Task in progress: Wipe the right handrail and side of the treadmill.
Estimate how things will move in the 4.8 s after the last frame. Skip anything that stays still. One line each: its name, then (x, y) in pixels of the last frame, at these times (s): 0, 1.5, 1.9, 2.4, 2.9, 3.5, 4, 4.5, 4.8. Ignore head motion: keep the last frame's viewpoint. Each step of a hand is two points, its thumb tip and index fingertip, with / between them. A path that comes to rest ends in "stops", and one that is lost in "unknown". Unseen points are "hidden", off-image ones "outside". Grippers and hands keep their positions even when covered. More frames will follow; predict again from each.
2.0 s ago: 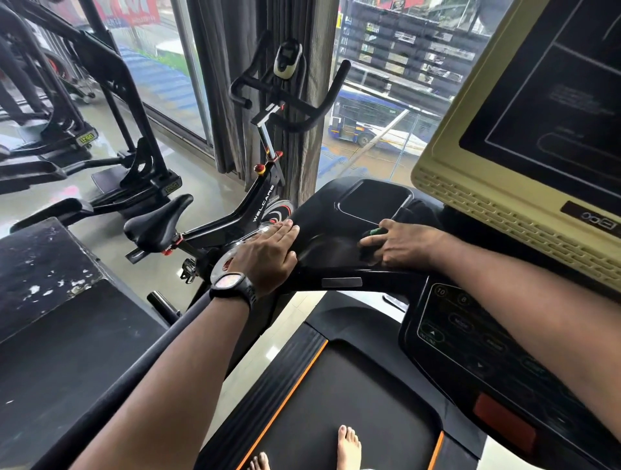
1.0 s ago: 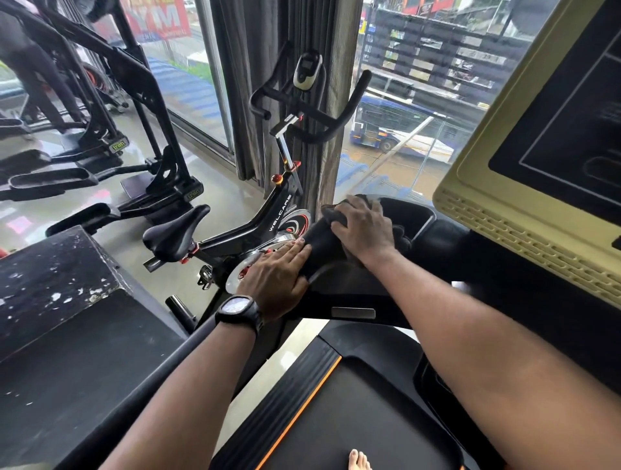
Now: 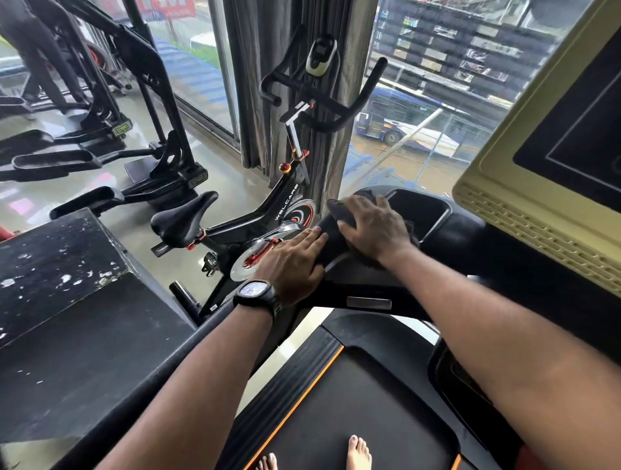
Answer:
dark grey cleaning cloth: (369, 217) (348, 227) (376, 210) (367, 204) (375, 200) (383, 224) (404, 226) (410, 212) (383, 213)
left hand: (320, 263)/(323, 231) (314, 270)/(312, 239) (321, 261)/(318, 232) (329, 254)/(326, 222) (331, 250)/(330, 216) (331, 254)/(328, 221) (331, 254)/(334, 223) (342, 249)/(340, 218) (342, 247)/(342, 216)
right hand: (340, 223)/(347, 205) (327, 228)/(337, 210) (349, 214)/(360, 202) (338, 210)/(350, 199) (351, 203)/(382, 188) (367, 252)/(380, 223) (390, 238)/(399, 225) (400, 209)/(410, 211) (387, 194)/(406, 203)

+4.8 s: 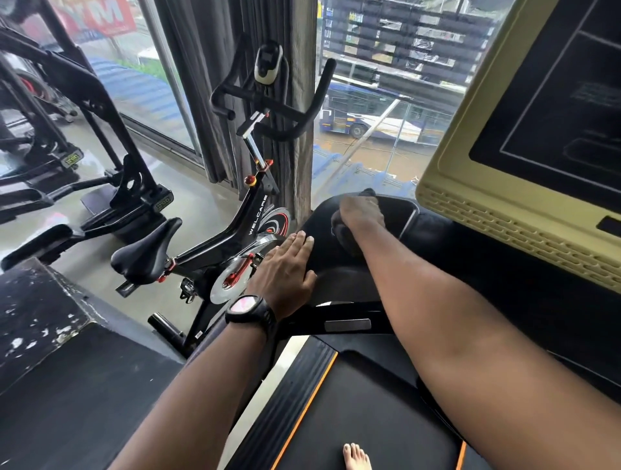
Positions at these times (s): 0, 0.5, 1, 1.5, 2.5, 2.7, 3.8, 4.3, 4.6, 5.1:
dark grey cleaning cloth: (351, 223) (365, 245) (402, 207) (399, 206) (399, 192) (402, 193) (357, 228) (393, 202) (382, 200) (400, 189)
right hand: (352, 203)/(373, 208) (349, 237)/(351, 234) (376, 224)/(353, 223) (382, 233)/(375, 235) (405, 219)/(393, 211) (409, 226)/(395, 216) (358, 246)/(355, 227) (371, 232)/(356, 232) (377, 237)/(356, 240) (387, 233)/(383, 227)

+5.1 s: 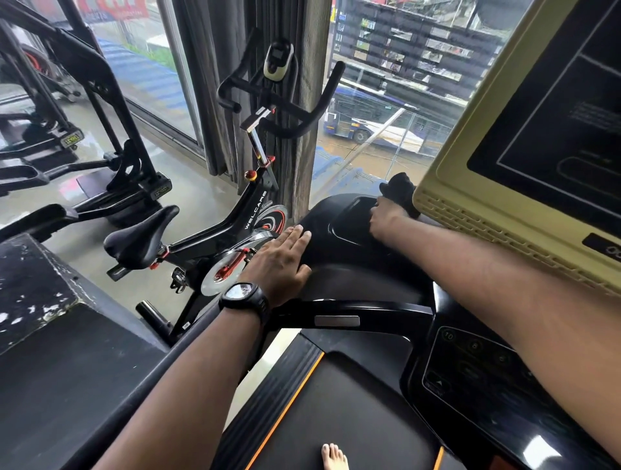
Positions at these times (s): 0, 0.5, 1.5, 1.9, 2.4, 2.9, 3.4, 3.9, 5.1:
dark grey cleaning cloth: (398, 193) (396, 198) (387, 193) (394, 190) (400, 208) (353, 230) (362, 218) (346, 223) (396, 224)
right hand: (382, 235)/(379, 229) (373, 226)/(357, 224) (382, 222)/(376, 221) (386, 227)/(381, 221) (361, 222)/(364, 217) (337, 247)/(346, 231) (366, 216)/(381, 206) (338, 245)/(347, 209) (397, 248)/(387, 230)

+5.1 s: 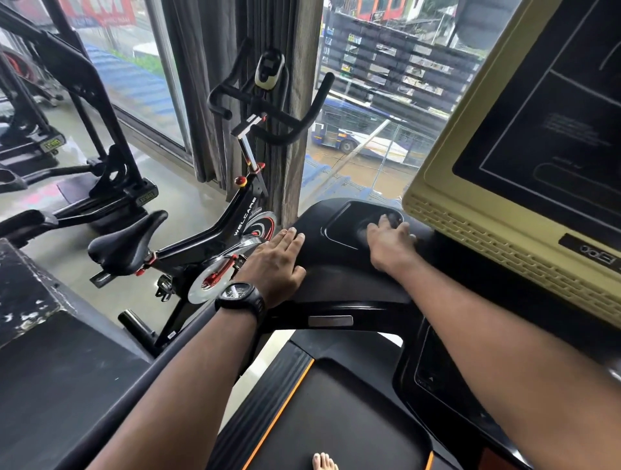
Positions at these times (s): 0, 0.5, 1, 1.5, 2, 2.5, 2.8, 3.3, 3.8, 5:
dark grey cleaning cloth: (386, 227) (395, 219) (386, 227) (348, 220) (346, 237) (377, 202) (383, 198) (394, 220) (340, 233) (219, 351)
left hand: (301, 263)/(300, 229) (300, 264)/(301, 230) (300, 263)/(301, 230) (301, 263)/(302, 228) (301, 264)/(300, 230) (300, 263)/(301, 229) (300, 262)/(301, 228) (300, 263)/(300, 229) (294, 264)/(295, 241) (207, 350)/(207, 337)
right hand: (388, 250)/(378, 233) (392, 236)/(403, 219) (378, 244)/(390, 222) (345, 217)/(358, 212) (356, 254)/(348, 246) (372, 230)/(370, 232) (381, 234)/(368, 226) (365, 244)/(360, 243) (347, 248)/(347, 233) (230, 318)/(245, 295)

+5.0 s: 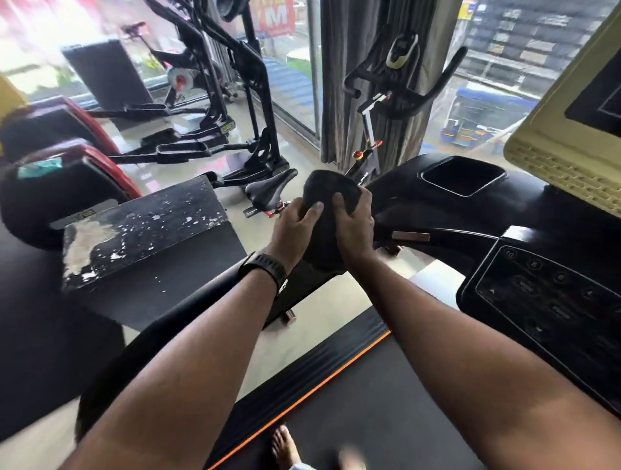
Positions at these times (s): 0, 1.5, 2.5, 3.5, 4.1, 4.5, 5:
dark grey cleaning cloth: (328, 215) (317, 259) (347, 247) (384, 188) (393, 223) (397, 227) (406, 228)
left hand: (323, 202)/(322, 205) (295, 265)/(305, 235) (306, 245)/(324, 216) stops
right hand: (338, 194)/(349, 190) (325, 253)/(330, 256) (345, 240)/(363, 241) (362, 183)/(381, 177) (370, 218)/(392, 212) (375, 220)/(400, 227) (389, 220)/(413, 235)

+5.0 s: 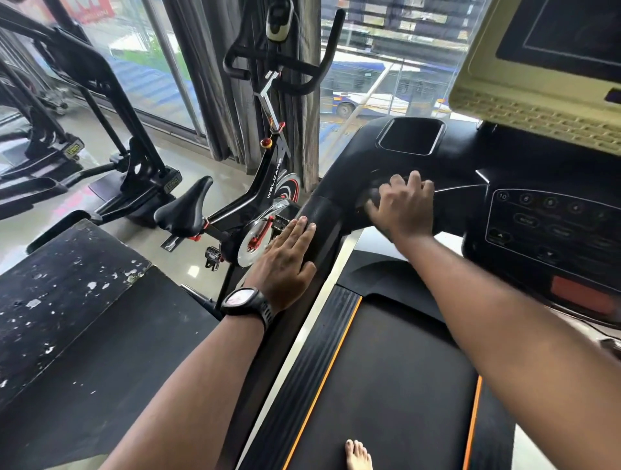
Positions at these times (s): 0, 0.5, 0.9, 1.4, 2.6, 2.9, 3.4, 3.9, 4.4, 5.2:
dark grey cleaning cloth: (392, 204) (405, 206) (425, 194) (436, 194) (392, 209) (392, 213) (407, 200) (417, 200) (433, 196) (390, 206)
right hand: (374, 201)/(398, 208) (385, 190)/(406, 194) (408, 182)/(427, 190) (422, 187)/(441, 194) (362, 204)/(381, 209) (361, 208)/(381, 213) (385, 188)/(404, 191) (402, 198)/(420, 205) (417, 189)/(438, 192) (372, 208)/(384, 190)

